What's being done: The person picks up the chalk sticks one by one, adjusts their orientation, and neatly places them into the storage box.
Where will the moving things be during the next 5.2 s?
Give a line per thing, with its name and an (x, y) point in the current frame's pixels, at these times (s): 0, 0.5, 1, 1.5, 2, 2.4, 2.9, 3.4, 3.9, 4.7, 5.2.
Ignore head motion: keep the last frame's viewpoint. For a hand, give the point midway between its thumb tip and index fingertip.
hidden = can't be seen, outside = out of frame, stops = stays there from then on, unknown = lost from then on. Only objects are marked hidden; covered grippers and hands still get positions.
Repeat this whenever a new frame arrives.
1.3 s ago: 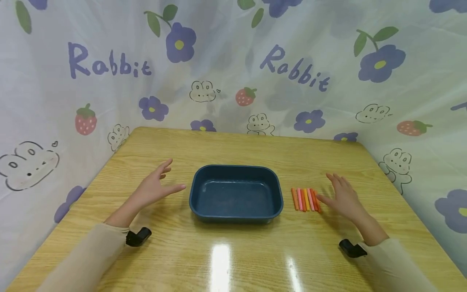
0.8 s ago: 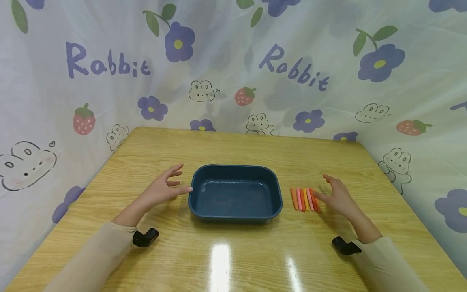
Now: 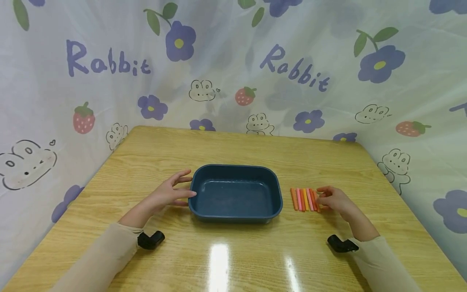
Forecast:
orange chalk stick: (317, 201) (317, 200) (317, 199) (312, 190) (305, 182) (298, 173) (287, 166) (274, 163) (262, 161) (238, 166) (224, 170)
right hand: (310, 197) (309, 198) (309, 194) (307, 185) (299, 176) (291, 168) (281, 161) (269, 159) (257, 157) (231, 162) (216, 167)

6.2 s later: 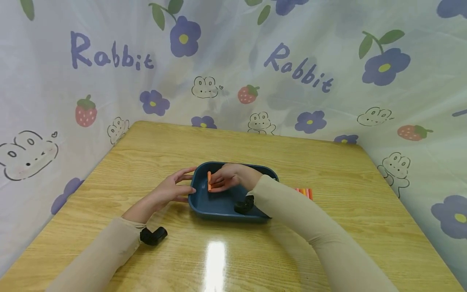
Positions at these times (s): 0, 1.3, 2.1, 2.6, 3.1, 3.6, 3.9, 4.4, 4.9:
orange chalk stick: (209, 182) (204, 190) stops
right hand: (201, 183) (206, 175) (236, 177) (249, 182) (265, 185) (281, 188) (291, 189) (303, 192) (308, 192)

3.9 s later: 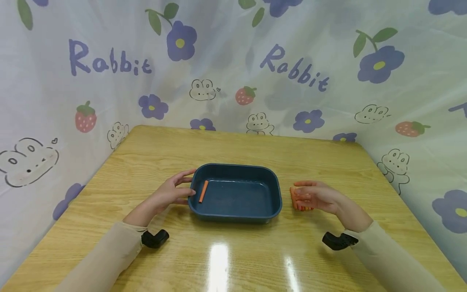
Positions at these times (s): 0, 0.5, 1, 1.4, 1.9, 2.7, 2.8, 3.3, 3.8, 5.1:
red-orange chalk stick: hidden hidden (311, 198) (311, 198) (311, 196) (305, 185) (304, 185) (293, 178) (284, 173) (257, 167)
right hand: (289, 188) (301, 191) (307, 191) (305, 194) (304, 193) (300, 182) (298, 180) (288, 173) (279, 168) (253, 162)

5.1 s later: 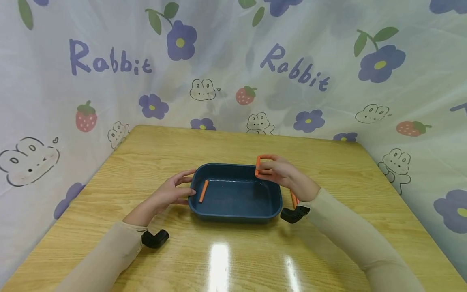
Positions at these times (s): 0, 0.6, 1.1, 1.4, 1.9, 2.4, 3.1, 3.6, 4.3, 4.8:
red-orange chalk stick: (258, 166) (245, 168) (233, 175) (227, 178) (219, 182) (215, 186) (208, 190) stops
right hand: (253, 161) (239, 165) (225, 173) (218, 178) (210, 183) (208, 184) (201, 189) (206, 175) (233, 175) (255, 178)

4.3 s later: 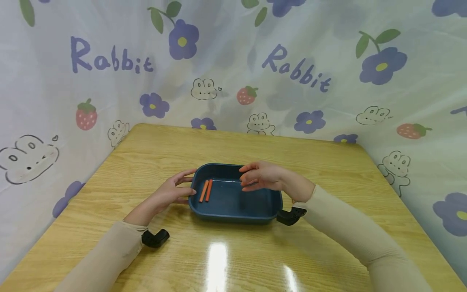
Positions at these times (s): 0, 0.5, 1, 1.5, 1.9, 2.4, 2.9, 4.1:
light pink chalk stick: hidden (308, 202) (308, 202) (308, 202) (308, 202) (308, 202) (306, 198) (302, 191)
right hand: (234, 175) (256, 178) (276, 182) (294, 186) (304, 190) (307, 192) (299, 194) (296, 185)

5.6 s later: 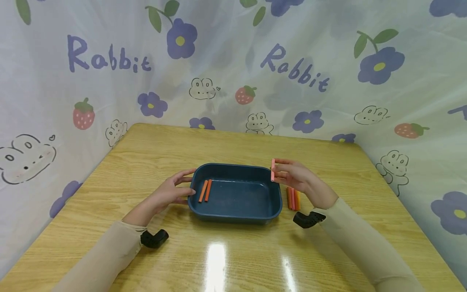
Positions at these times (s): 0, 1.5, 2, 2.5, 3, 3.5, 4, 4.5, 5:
light pink chalk stick: (273, 170) (236, 169) (225, 178) (217, 187) (211, 191) (215, 191) stops
right hand: (267, 165) (227, 166) (216, 175) (208, 188) (204, 189) (207, 180) (216, 170) (236, 169) (259, 173)

